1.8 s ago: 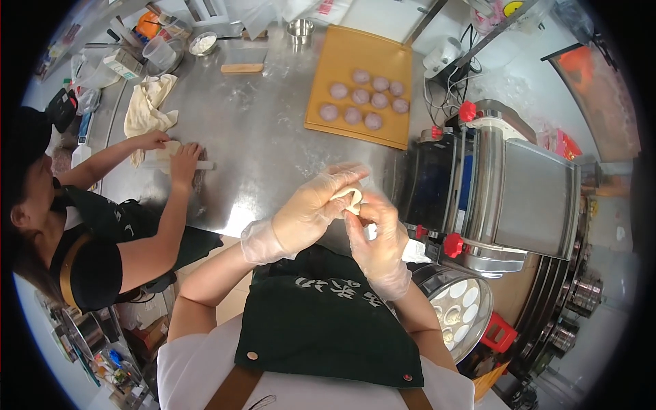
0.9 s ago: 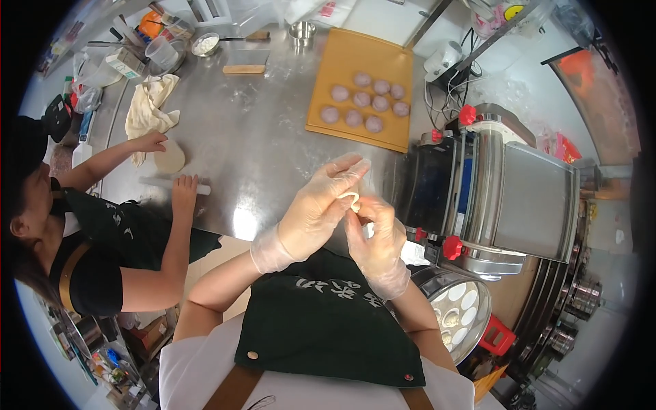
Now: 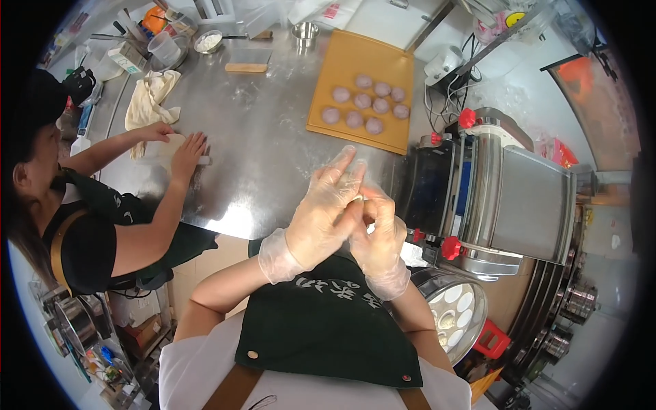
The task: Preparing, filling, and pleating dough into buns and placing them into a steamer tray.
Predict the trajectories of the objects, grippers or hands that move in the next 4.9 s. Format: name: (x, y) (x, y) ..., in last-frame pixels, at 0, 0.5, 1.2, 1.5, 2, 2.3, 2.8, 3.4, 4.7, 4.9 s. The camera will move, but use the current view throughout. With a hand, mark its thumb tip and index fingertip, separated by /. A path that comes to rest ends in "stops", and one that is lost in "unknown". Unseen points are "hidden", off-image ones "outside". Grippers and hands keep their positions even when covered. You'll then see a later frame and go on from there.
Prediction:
pleated white dough bun: (356, 200) (341, 200) (338, 223) (346, 231) (353, 214) (360, 216) (372, 217) (366, 241) (345, 267) (307, 263)
left hand: (360, 207)/(364, 167) (310, 178)/(357, 180) (366, 175)/(370, 216) (357, 186)/(384, 222) (356, 168)/(385, 202) (352, 175)/(389, 197) (368, 183)/(399, 199) (382, 192)/(404, 226) (328, 253)/(360, 248) (298, 236)/(325, 249)
right hand: (351, 206)/(363, 193) (349, 212)/(366, 195) (357, 240)/(350, 226) (360, 244)/(359, 233) (366, 231)/(374, 204) (364, 228)/(379, 209) (376, 236)/(384, 221) (379, 249)/(378, 240) (348, 272)/(352, 272) (310, 269)/(314, 257)

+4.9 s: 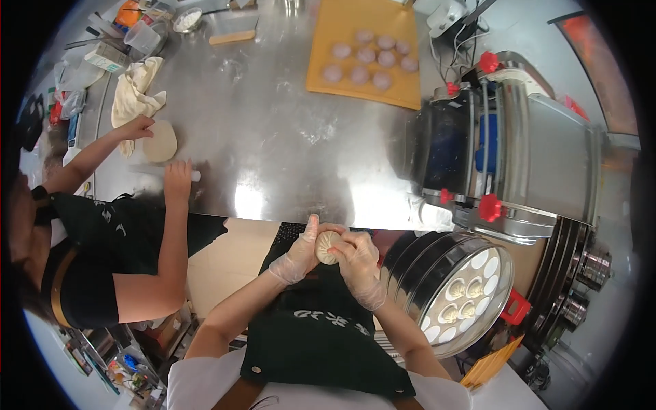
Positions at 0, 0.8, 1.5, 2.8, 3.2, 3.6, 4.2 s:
pleated white dough bun: (329, 246) (338, 183) stops
left hand: (314, 213)/(348, 227) (326, 185)/(327, 159) (329, 183)/(332, 160) (328, 183)/(332, 163) (328, 187)/(332, 166) (325, 191)/(325, 167) (308, 190)/(314, 179)
right hand: (333, 252)/(338, 238) (357, 186)/(361, 167) unknown

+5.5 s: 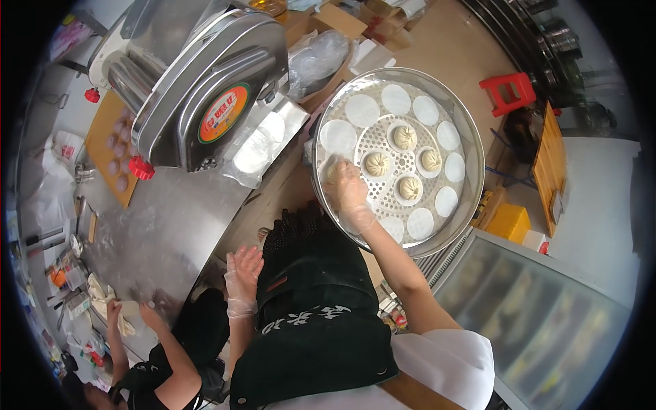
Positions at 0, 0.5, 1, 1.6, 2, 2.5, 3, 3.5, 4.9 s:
pleated white dough bun: (334, 170) (342, 181) (342, 181) (342, 181) (342, 181) (342, 181) (342, 181) hidden hidden
round white dough wrapper: (130, 311) (130, 311) (130, 311) (130, 311) (130, 311) (130, 311) (130, 311) (130, 311) (126, 254)
left hand: (226, 254)/(245, 246) (226, 254)/(245, 244) (237, 262)/(250, 250) (241, 266)/(249, 253) (246, 263)/(252, 250) (236, 288)/(244, 276) (188, 300)/(194, 289) (130, 306)/(133, 297) (101, 270)/(98, 256)
right hand: (328, 185)/(340, 160) (379, 191)/(384, 174) (381, 232)/(379, 222) (361, 247)/(359, 233) (358, 247)/(356, 232) (342, 267)/(337, 256) (220, 290)/(209, 275) (106, 272)/(103, 260) (84, 256)/(81, 249)

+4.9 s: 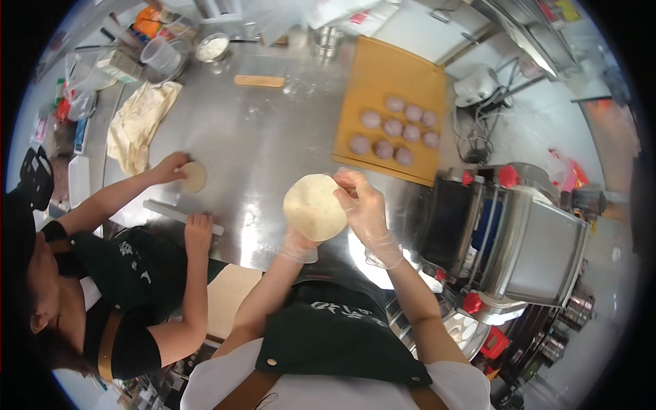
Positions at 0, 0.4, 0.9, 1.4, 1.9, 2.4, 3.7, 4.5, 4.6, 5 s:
round white dough wrapper: (316, 207) (319, 218) (322, 214) (349, 220) (353, 239) (361, 247) (368, 264) (373, 262) stops
purple filling ball: (404, 156) (403, 154) (412, 157) (366, 226) (368, 260) (380, 269) (391, 286) (391, 282) stops
left hand: (294, 194)/(315, 183) (319, 191)/(343, 178) (318, 190)/(340, 180) (356, 212)/(379, 198) (365, 241)/(387, 231) (375, 263)/(400, 243) (409, 293)/(411, 259) (414, 302)/(409, 272) stops
right hand: (340, 190)/(343, 175) (400, 162)/(414, 144) (406, 162)/(416, 149) (371, 265)/(397, 221) (372, 303)/(392, 261) (398, 295)/(408, 294) (415, 304)/(427, 302) (413, 302)/(423, 291) stops

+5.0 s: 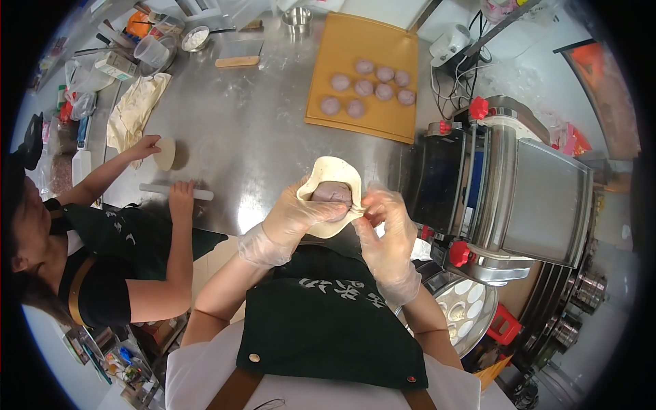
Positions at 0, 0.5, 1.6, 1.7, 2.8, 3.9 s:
round white dough wrapper: (330, 197) (334, 199) (331, 214) (331, 214) (337, 212) (337, 193)
purple filling ball: (331, 198) (333, 199) (331, 218) (331, 218) (334, 212) (338, 187)
left hand: (347, 210)/(348, 180) (348, 213)/(347, 179) (351, 206)/(358, 189) (352, 208)/(359, 189) (353, 211)/(361, 191) (348, 197)/(351, 163)
right hand: (356, 218)/(367, 201) (355, 217)/(363, 197) (354, 222)/(362, 208) (355, 223)/(361, 210) (351, 232)/(360, 219) (352, 215)/(364, 203)

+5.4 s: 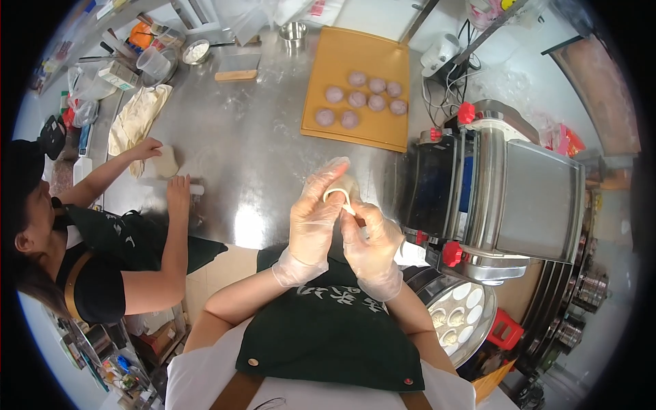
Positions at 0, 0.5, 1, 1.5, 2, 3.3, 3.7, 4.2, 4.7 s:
round white dough wrapper: (340, 196) (349, 209) (345, 212) (332, 209) (333, 220) (364, 242) (363, 265) (373, 246) (391, 240)
left hand: (346, 200)/(346, 167) (349, 211)/(360, 179) (345, 211)/(354, 183) (296, 203)/(328, 158) (304, 182)/(350, 193) (342, 214)/(387, 212) (372, 224)/(400, 244) (350, 234)/(395, 216) (368, 226)/(406, 214)
right hand: (345, 212)/(356, 205) (349, 215)/(357, 207) (346, 216)/(353, 206) (345, 226)/(354, 219) (346, 236)/(355, 227) (368, 253)/(386, 238) (376, 273)/(377, 264) (376, 260)/(390, 253) (390, 252)/(412, 235)

